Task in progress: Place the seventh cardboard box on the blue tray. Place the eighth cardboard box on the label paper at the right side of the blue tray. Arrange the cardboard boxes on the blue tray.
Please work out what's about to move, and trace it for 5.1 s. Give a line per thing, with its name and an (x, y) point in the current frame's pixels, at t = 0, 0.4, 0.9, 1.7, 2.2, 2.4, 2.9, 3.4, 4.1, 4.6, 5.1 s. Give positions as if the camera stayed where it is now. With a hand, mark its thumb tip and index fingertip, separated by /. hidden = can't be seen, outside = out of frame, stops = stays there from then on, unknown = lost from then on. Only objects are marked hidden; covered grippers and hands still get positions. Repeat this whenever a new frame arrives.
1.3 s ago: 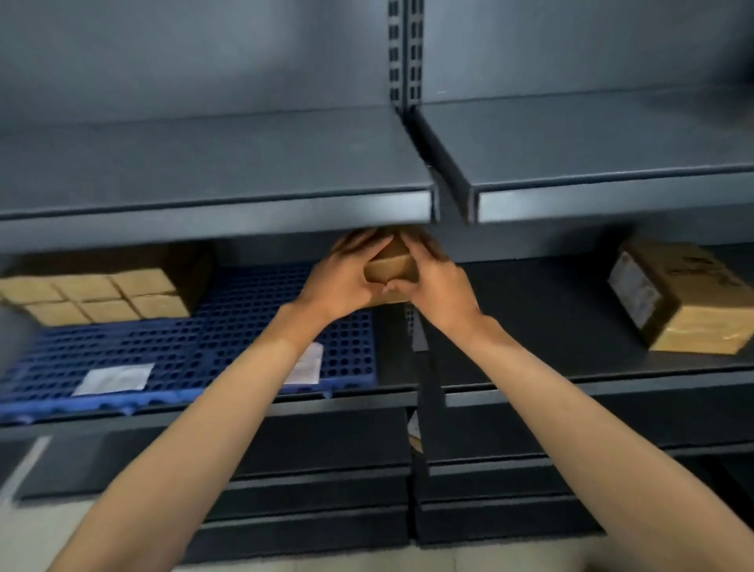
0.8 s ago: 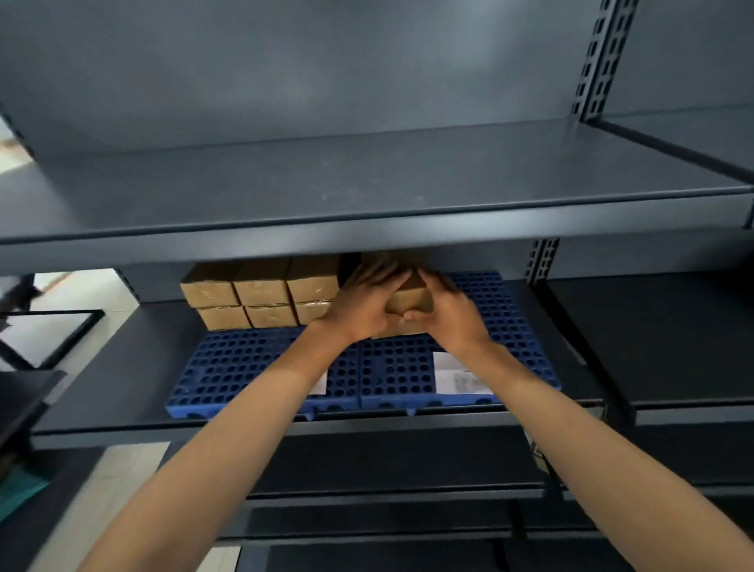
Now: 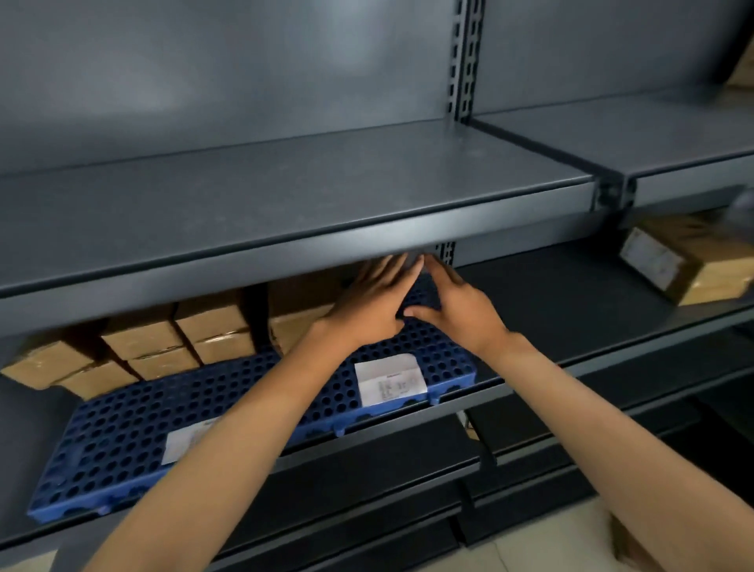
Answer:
brown cardboard box with black handwriting: (689, 259) (689, 259) (705, 255) (611, 250) (438, 294) (418, 283) (376, 297) (373, 299) (369, 299) (370, 295) (360, 298)
left hand: (405, 317)/(417, 251) (624, 299)/(645, 237) (736, 278)/(732, 219) (670, 274)/(629, 225) (468, 341)/(446, 283) (435, 329)/(417, 273) (361, 338)/(332, 278) (347, 334)/(328, 281) (340, 337)/(323, 274) (298, 343)/(298, 296) (273, 353)/(271, 298)
right hand: (406, 310)/(424, 252) (636, 297)/(666, 239) (738, 281)/outside (645, 280)/(638, 226) (474, 335)/(466, 270) (441, 325)/(438, 263) (393, 310)/(391, 258) (366, 328)/(357, 268) (368, 333)/(357, 271) (388, 320)/(378, 269) (346, 324)/(336, 260)

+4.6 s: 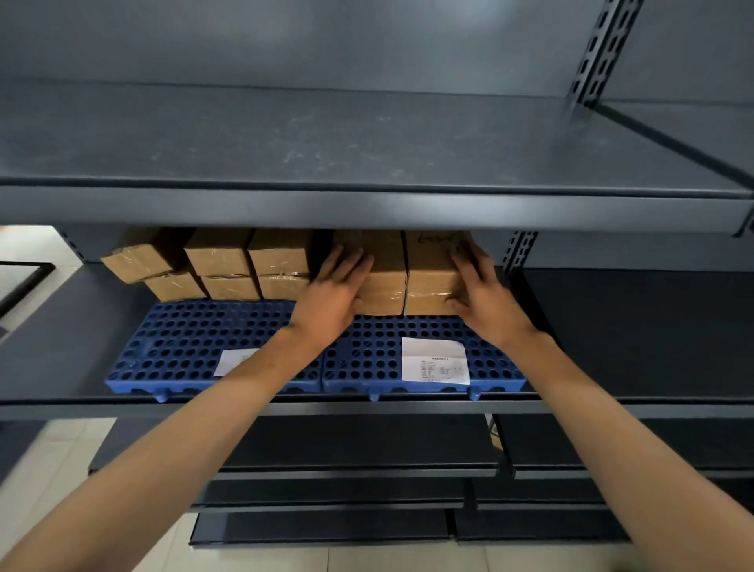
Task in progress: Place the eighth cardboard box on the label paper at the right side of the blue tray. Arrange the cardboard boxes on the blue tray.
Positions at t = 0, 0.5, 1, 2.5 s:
brown cardboard box with black handwriting: (438, 274) (432, 273) (391, 274) (391, 274)
small narrow cardboard box: (144, 256) (144, 256) (138, 256) (181, 255)
left hand: (356, 302)/(367, 256) (332, 305)/(344, 251) (129, 271)/(92, 227) (174, 279)/(167, 236)
right hand: (450, 303)/(454, 249) (409, 296)/(416, 229) (223, 281)/(233, 222) (251, 274)/(257, 229)

